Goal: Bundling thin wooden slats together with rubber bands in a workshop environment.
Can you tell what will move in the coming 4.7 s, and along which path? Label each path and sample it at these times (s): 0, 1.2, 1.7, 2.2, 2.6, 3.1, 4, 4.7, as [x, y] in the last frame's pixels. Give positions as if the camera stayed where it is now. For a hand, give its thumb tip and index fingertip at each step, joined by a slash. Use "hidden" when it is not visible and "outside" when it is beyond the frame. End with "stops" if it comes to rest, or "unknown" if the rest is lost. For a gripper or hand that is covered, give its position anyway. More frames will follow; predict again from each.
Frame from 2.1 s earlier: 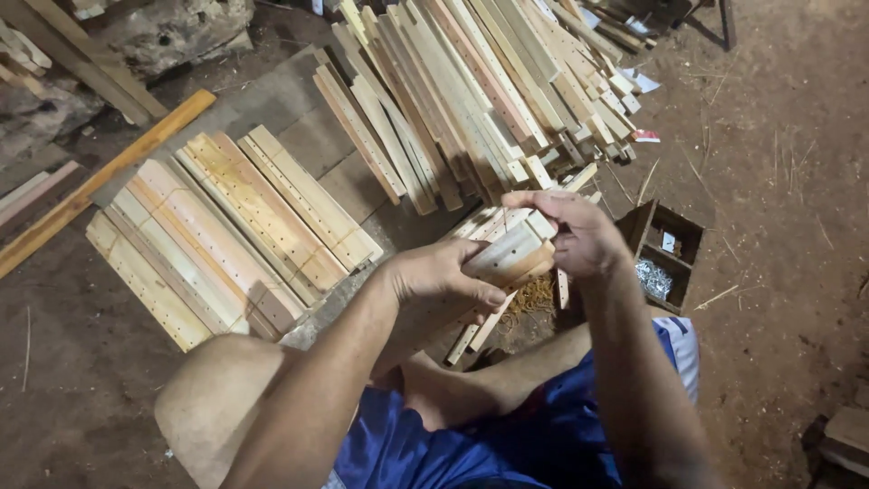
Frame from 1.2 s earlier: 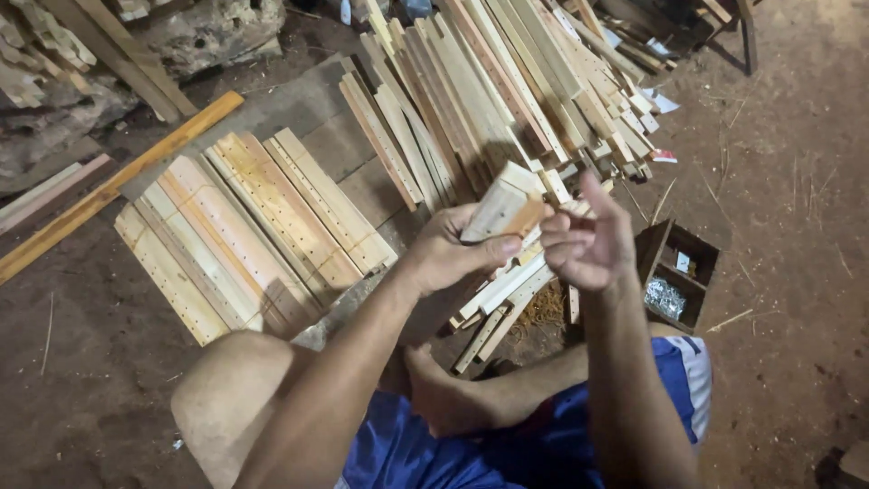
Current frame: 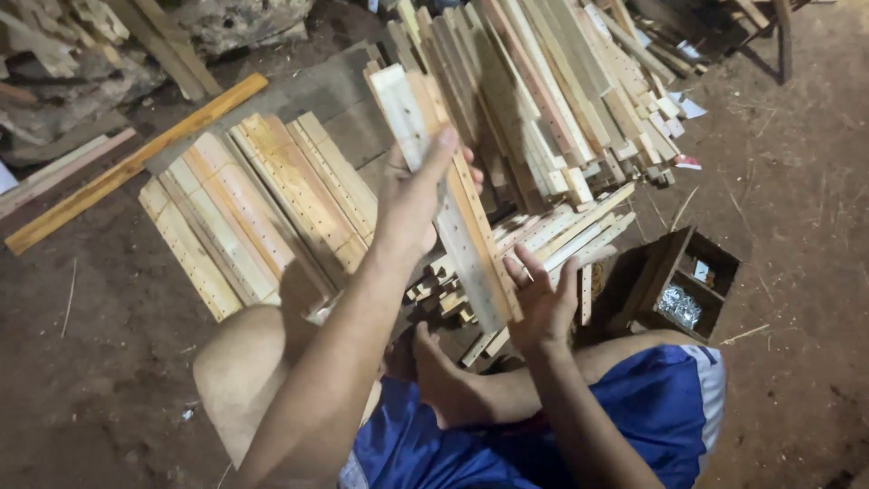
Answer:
bundle of grey and orange drilled slats: [445, 197] [451, 230] [439, 211] [528, 255] [491, 275] [504, 274] [494, 271] [508, 273]
yellow rubber band: [424, 133] [417, 163] [373, 171] [413, 274] [442, 348] [453, 340] [437, 338] [460, 350]
yellow rubber band: hidden hidden hidden hidden hidden hidden [581, 269] [559, 264]
left hand: [449, 130]/[446, 143] [360, 99]/[418, 115] [327, 118]/[357, 125] [560, 283]/[544, 242] [539, 247]/[517, 249] [544, 237]/[521, 243] [535, 239]/[516, 240] [556, 257]/[544, 253]
right hand: [580, 258]/[518, 244] [545, 277]/[510, 271] [564, 254]/[537, 243] [541, 217]/[556, 203] [601, 227]/[594, 238] [559, 290]/[562, 292] [583, 268]/[583, 272] [566, 236]/[561, 246]

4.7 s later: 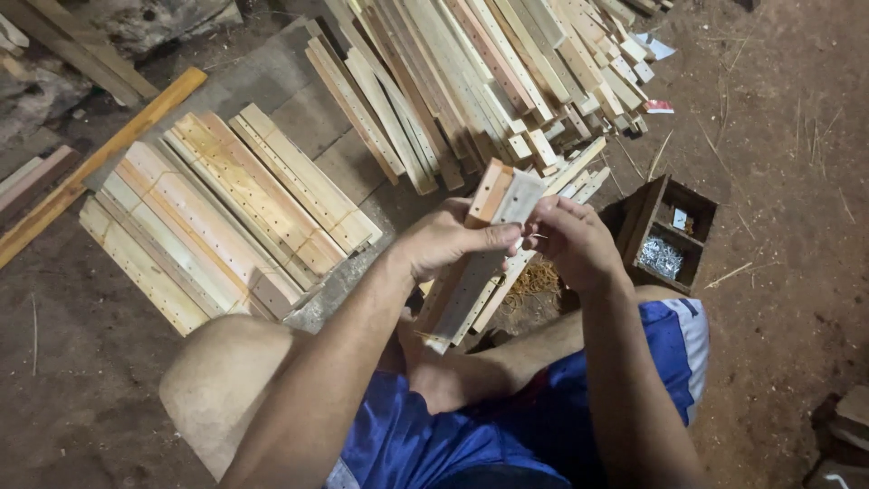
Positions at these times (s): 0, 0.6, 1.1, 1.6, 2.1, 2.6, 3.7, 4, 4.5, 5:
bundle of grey and orange drilled slats: [478, 251] [475, 251] [476, 253] [475, 252] [476, 258] [478, 262] [477, 250] [447, 268] [432, 242] [401, 236]
yellow rubber band: [532, 236] [521, 223] [522, 227] [517, 231] [520, 235] [528, 232] [534, 188] [494, 186] [426, 184] [382, 176]
left hand: [525, 231]/[515, 227] [510, 228]/[501, 226] [518, 228]/[509, 224] [507, 234]/[501, 230] [507, 246]/[505, 232] [516, 256]/[516, 236] [523, 260]/[517, 236] [506, 243]/[493, 240] [467, 193]/[443, 181] [389, 161]/[400, 180]
right hand: [537, 206]/[533, 217] [516, 218]/[520, 213] [517, 221]/[525, 211] [514, 230]/[521, 226] [519, 229]/[526, 232] [571, 192]/[559, 214] [595, 146]/[557, 176] [481, 204]/[503, 234] [454, 286]/[468, 225] [394, 320]/[437, 244]

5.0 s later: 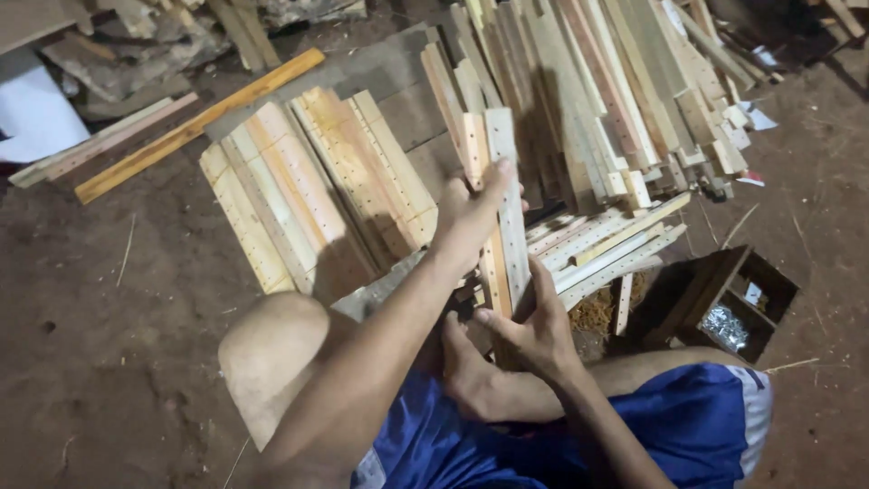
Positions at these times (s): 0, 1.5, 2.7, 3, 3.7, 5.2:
bundle of grey and orange drilled slats: [497, 231] [380, 154] stops
pale yellow drilled slat: hidden hidden hidden hidden [479, 77] [445, 76]
orange and cream slats: hidden [435, 101] [436, 141] [438, 142] [434, 150] [430, 149]
left hand: [504, 160]/[499, 181] [434, 137]/[436, 160] [440, 149]/[433, 150] [436, 145]/[428, 145] [439, 144]/[429, 144] [442, 148]/[436, 149]
right hand: [465, 310]/[518, 249] [447, 156]/[439, 140] [490, 183]/[508, 184] [487, 200]/[504, 198] [505, 164]/[518, 150] [453, 138]/[457, 137]

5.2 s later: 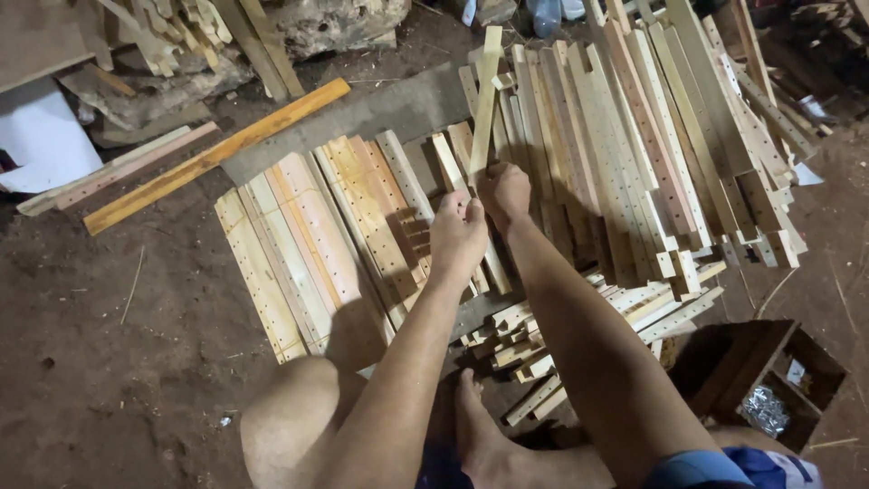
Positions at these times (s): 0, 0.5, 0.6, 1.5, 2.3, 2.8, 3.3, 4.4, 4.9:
pale yellow drilled slat: [482, 122] [492, 146] [488, 161] [454, 160] [479, 192] [483, 201] [490, 217] stops
pink drilled slat: [652, 129] [652, 129] [652, 129] [652, 129] [652, 129] [652, 129] [652, 129] [629, 95] [632, 188]
left hand: [476, 201]/[467, 197] [469, 199]/[460, 195] [470, 199]/[458, 195] [468, 174]/[443, 186] [484, 189]/[461, 194] [483, 189]/[465, 194] [492, 196]/[484, 209] [498, 198]/[478, 202] [498, 199]/[482, 203]
right hand: [481, 176]/[484, 175] [509, 202]/[496, 208] [517, 236]/[500, 240] [508, 80]/[501, 95] [495, 277]/[494, 274] [553, 254]/[549, 273] [543, 270]/[546, 268] [650, 166]/[663, 167] [656, 190]/[639, 185]

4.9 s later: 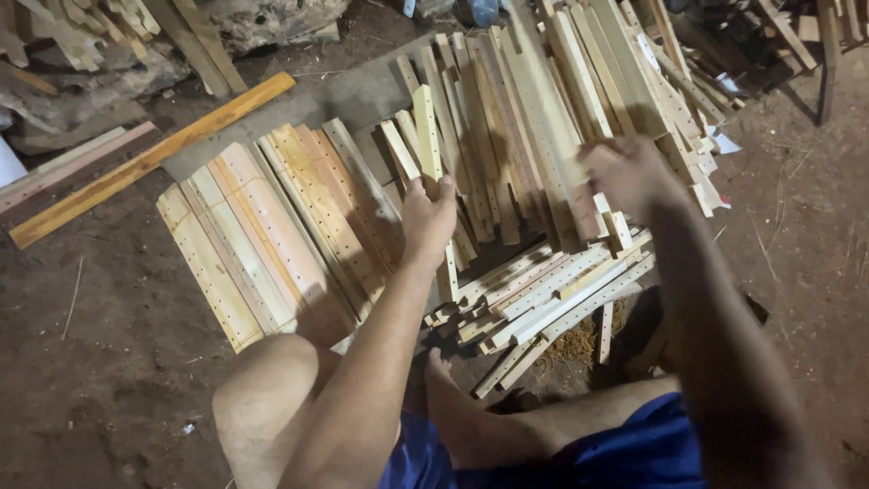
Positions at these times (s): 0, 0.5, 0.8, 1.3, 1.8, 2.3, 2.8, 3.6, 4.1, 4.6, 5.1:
pale yellow drilled slat: [436, 193] [425, 190] [435, 191] [440, 198] [439, 198] [440, 198] [418, 208] [392, 200] [421, 207] [417, 205] [387, 197]
pale yellow drilled slat: hidden hidden [579, 81] [586, 90] [579, 92] [454, 186] [433, 209] [404, 200] [427, 209] [422, 206] [392, 198]
pink drilled slat: [568, 156] [458, 191] [470, 218] [470, 218] [470, 218] [470, 218] [470, 218] [466, 192] [440, 197] [437, 203] [406, 191]
left hand: [449, 178]/[436, 185] [436, 177]/[429, 188] [445, 179]/[440, 191] [451, 184]/[443, 191] [451, 184]/[448, 196] [452, 175]/[448, 188] [413, 159]/[431, 184] [381, 152]/[401, 175] [443, 175]/[431, 188] [434, 173]/[423, 185] [402, 160]/[396, 177]
right hand: [589, 157]/[577, 155] [470, 232]/[476, 220] [575, 164]/[591, 164] [573, 174]/[589, 179] [602, 163]/[600, 171] [464, 265]/[461, 255] [427, 306]/[423, 304] [490, 218]/[476, 252] [454, 269]/[449, 254] [465, 258]/[451, 286] [460, 238]/[459, 243]

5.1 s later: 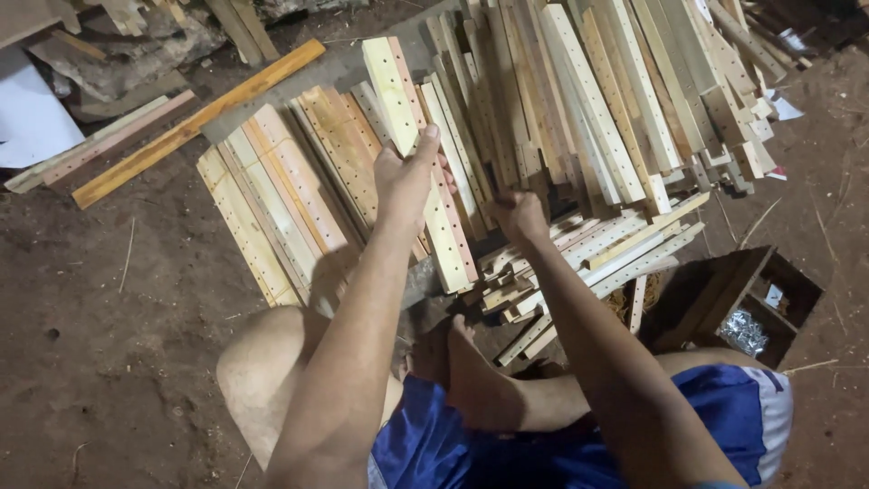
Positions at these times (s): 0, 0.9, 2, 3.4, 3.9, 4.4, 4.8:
pale yellow drilled slat: [414, 167] [446, 175] [600, 210] [595, 254] [576, 247] [569, 238] [570, 234]
pale yellow drilled slat: [420, 168] [452, 176] [603, 212] [599, 256] [579, 249] [573, 240] [571, 236]
pink drilled slat: [433, 160] [465, 165] [622, 216] [616, 263] [597, 254] [589, 247] [591, 242]
cream white drilled slat: [489, 156] [475, 163] [630, 220] [626, 270] [604, 261] [599, 252] [598, 250]
yellow rubber band: hidden hidden [606, 301] [647, 267] [623, 260] [615, 256] [615, 251]
left hand: [430, 128]/[424, 147] [469, 145]/[448, 160] [639, 209]/[618, 203] [650, 266]/[628, 243] [613, 268]/[598, 241] [595, 260]/[580, 235] [600, 256]/[584, 235]
right hand: [488, 214]/[486, 220] [498, 273]/[488, 260] [604, 293]/[609, 288] [643, 268]/[642, 269] [638, 263]/[633, 263] [629, 260]/[623, 260] [669, 254]/[656, 251]

